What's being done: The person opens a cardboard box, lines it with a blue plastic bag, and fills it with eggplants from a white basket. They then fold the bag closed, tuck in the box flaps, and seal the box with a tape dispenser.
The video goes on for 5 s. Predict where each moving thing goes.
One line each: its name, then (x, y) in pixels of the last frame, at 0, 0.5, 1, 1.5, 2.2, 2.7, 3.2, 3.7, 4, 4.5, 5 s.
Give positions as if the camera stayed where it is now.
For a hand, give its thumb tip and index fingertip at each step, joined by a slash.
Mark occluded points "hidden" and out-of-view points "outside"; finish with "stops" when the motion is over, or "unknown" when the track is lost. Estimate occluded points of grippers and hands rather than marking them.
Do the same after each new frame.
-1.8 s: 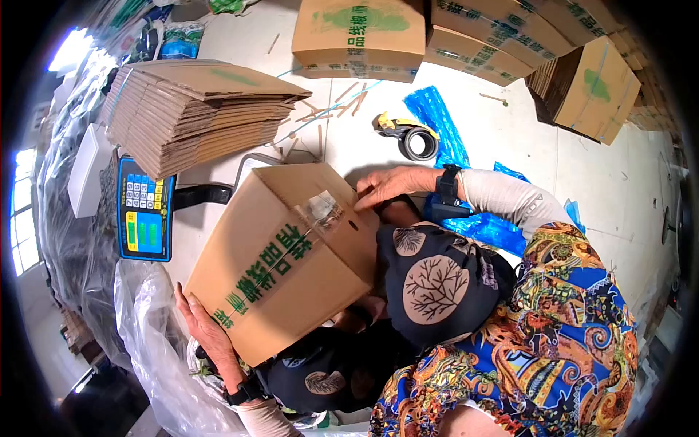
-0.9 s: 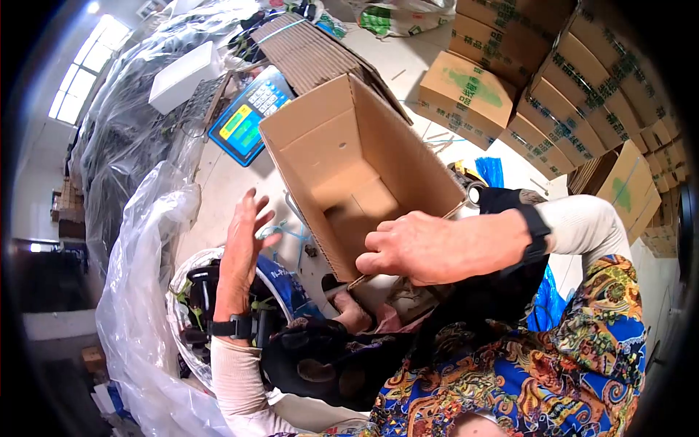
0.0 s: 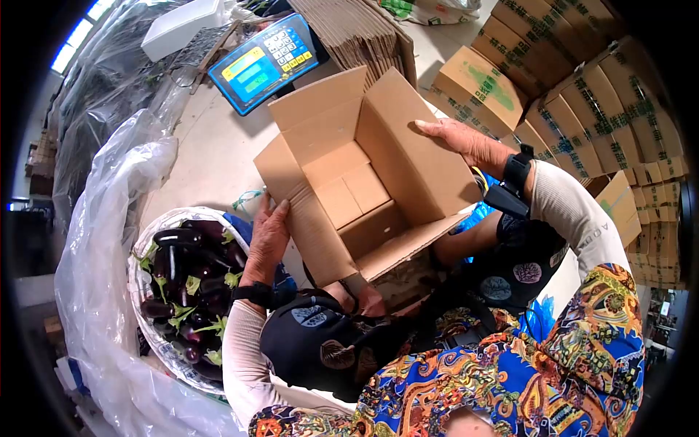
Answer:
open cardboard box with green print: (366, 180) (355, 191) (365, 203) (348, 197) (375, 211) stops
blue plastic bag: hidden hidden hidden (535, 259) (526, 264) (531, 257) (585, 208) (649, 134) (554, 143) (581, 180) (493, 269)
left hand: (284, 202)/(282, 184) (306, 201)/(284, 208) (315, 200)/(314, 204) (300, 208)/(291, 218) (323, 176)/(306, 176) (365, 175)/(345, 171) (503, 209)/(501, 186) (497, 167)/(477, 151) (359, 191)/(350, 189) (451, 159)/(423, 111) (276, 61)/(282, 75)
right hand: (414, 126)/(407, 138) (381, 164)/(409, 147) (397, 166)/(403, 165) (522, 191)/(522, 196) (516, 276)/(516, 271) (516, 266)/(519, 271) (563, 203)/(553, 198) (626, 108)/(611, 100) (594, 98)/(568, 70) (529, 158)/(488, 121) (515, 319)/(503, 313)

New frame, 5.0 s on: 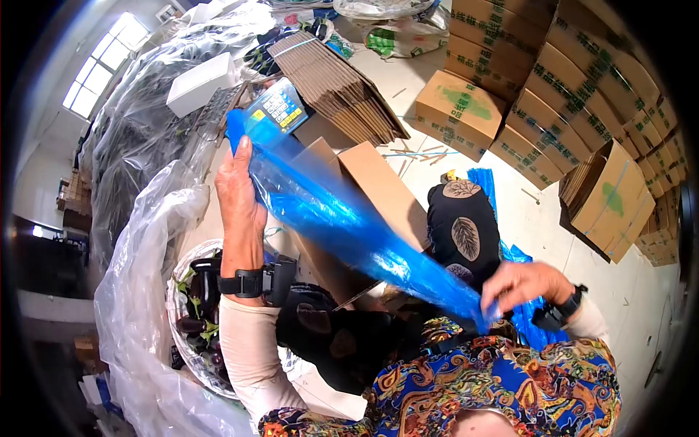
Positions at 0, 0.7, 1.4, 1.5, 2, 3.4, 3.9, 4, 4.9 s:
blue plastic bag: (349, 235) (385, 255) (365, 235) (363, 230) (341, 193) (350, 200) (323, 186) (330, 187) (326, 204)
left hand: (247, 133)/(255, 140) (330, 154)/(331, 149) (274, 145)/(241, 136) (286, 158)/(249, 150) (245, 190)/(252, 184) (283, 253)/(282, 251) (339, 231)/(332, 202) (336, 242)/(335, 231) (324, 273)/(338, 247)
right hand: (495, 317)/(483, 313) (357, 183)/(358, 181) (357, 150)/(348, 152) (357, 148)/(347, 147) (421, 94)/(410, 94) (440, 173)/(446, 176) (359, 176)/(343, 163) (389, 160)/(381, 148) (379, 200)/(368, 194)

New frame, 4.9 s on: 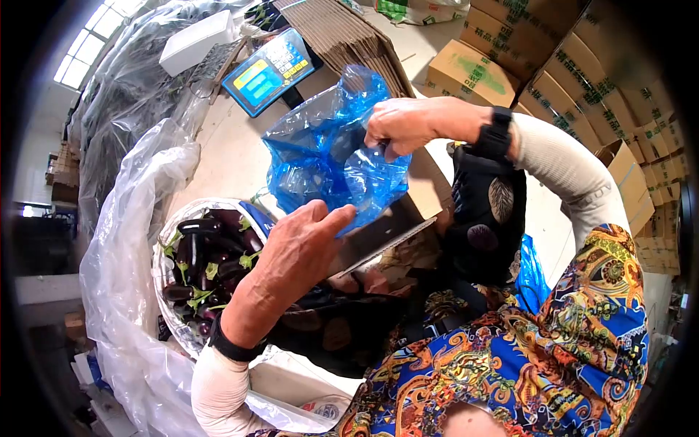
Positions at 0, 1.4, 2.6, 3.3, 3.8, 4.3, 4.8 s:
blue plastic bag: (339, 158) (360, 196) (357, 185) (350, 177) (350, 184) (361, 180) (350, 176)
dark purple eggplant: hidden hidden hidden hidden hidden (202, 231) (219, 221)
left hand: (333, 239)/(352, 210) (268, 274)/(267, 245) (286, 235)/(279, 215) (295, 210)/(302, 203) (303, 225)/(307, 222) (265, 268)/(267, 262) (243, 222)/(231, 228)
right hand: (397, 160)/(385, 152) (470, 262)/(462, 256) (381, 85)/(380, 81) (395, 130)/(393, 130) (370, 190)/(366, 179) (380, 199)/(368, 197) (364, 195)/(353, 189)

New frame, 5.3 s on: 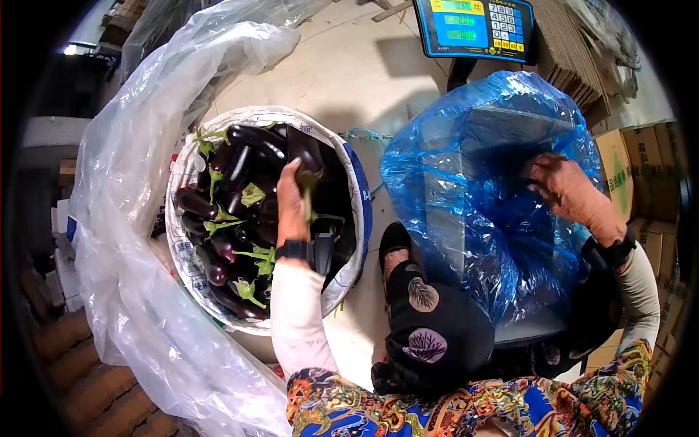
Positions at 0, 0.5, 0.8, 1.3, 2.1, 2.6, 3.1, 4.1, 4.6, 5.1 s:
blue plastic bag: (502, 202) (516, 214) (522, 211) (522, 212) (510, 216) (514, 214) (498, 206) stops
dark purple eggplant: (305, 151) (322, 213) (460, 194) (564, 188) (485, 221) (511, 211) (511, 211) (511, 211) hidden hidden
dark purple eggplant: (281, 210) (281, 210) (281, 210) (281, 210) (281, 210) (281, 210) (281, 210) (281, 210) (301, 209) (327, 214)
left hand: (295, 160)/(304, 156) (268, 255)/(318, 209) (412, 273)/(411, 175) (546, 236)/(521, 164) (504, 216)/(503, 196) (543, 224)/(536, 211) (349, 255)/(346, 242) (308, 248)/(296, 236) (296, 192)/(274, 192) (275, 173)/(261, 188)
right hand: (540, 183)/(532, 175) (556, 147)/(560, 112) (551, 131)/(558, 126) (555, 133)/(564, 132) (552, 131)/(555, 127) (583, 149)/(571, 144) (600, 239)/(590, 217) (533, 356)/(525, 334) (547, 328)/(539, 302) (576, 326)/(572, 292)

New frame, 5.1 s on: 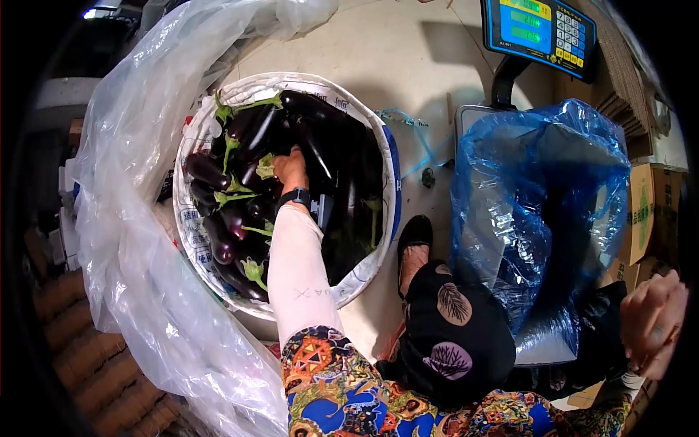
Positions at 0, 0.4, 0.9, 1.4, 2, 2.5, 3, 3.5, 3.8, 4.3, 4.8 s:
dark purple eggplant: (208, 172) (208, 172) (208, 172) (208, 172) (208, 172) (208, 172) (208, 172) (228, 179) (210, 179) (617, 246) (566, 230)
dark purple eggplant: hidden (308, 177) (367, 188) (336, 230) stops
left hand: (297, 146)/(280, 160) (317, 187)/(307, 185) (372, 224)/(357, 201) (305, 157)/(295, 142) (280, 159)/(276, 155) (274, 163)/(268, 157) (270, 167)/(264, 163) (244, 194)/(241, 161) (181, 208)/(168, 159) (648, 221)/(617, 116) (478, 213)/(443, 170)
right hand: (601, 374)/(609, 344) (602, 355)/(602, 321) (578, 335)/(572, 301) (550, 315)/(546, 288) (541, 280)/(533, 258) (547, 280)/(537, 257) (545, 282)/(535, 256) (547, 278)/(540, 256) (559, 275)/(557, 256) (619, 337)/(623, 238) (553, 232)/(555, 208)

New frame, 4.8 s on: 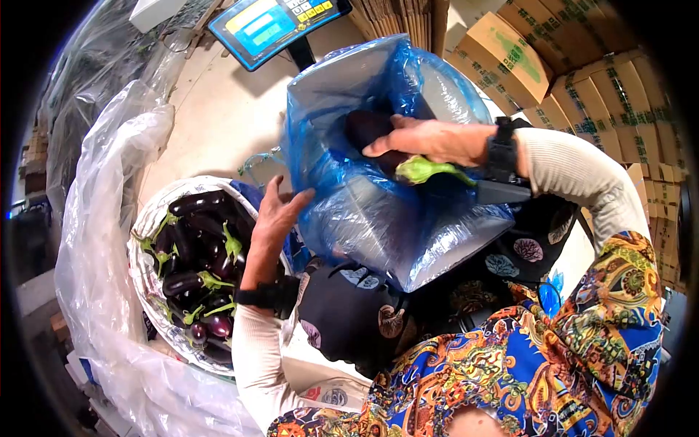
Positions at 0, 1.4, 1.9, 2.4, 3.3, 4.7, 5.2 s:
dark purple eggplant: (382, 142) hidden hidden hidden hidden hidden (425, 164)
dark purple eggplant: (218, 355) (218, 355) (218, 355) (218, 355) (209, 344) (431, 185) (433, 191)
dark purple eggplant: hidden (224, 317) (226, 263) (219, 285) (219, 285) hidden hidden
dark purple eggplant: (195, 331) (195, 331) (195, 331) (216, 326) (217, 304) hidden hidden
left hand: (314, 191)/(284, 180) (231, 325)/(208, 321) (233, 280)/(203, 277) (225, 331)/(207, 349) (224, 343)/(215, 354) (428, 166)/(383, 138) (417, 190)/(393, 167)
right hand: (372, 155)/(391, 128) (401, 183)/(378, 165) (394, 193)/(369, 176) (408, 195)/(381, 182) (412, 184)/(388, 172) (394, 125)/(374, 132) (415, 134)/(402, 96)

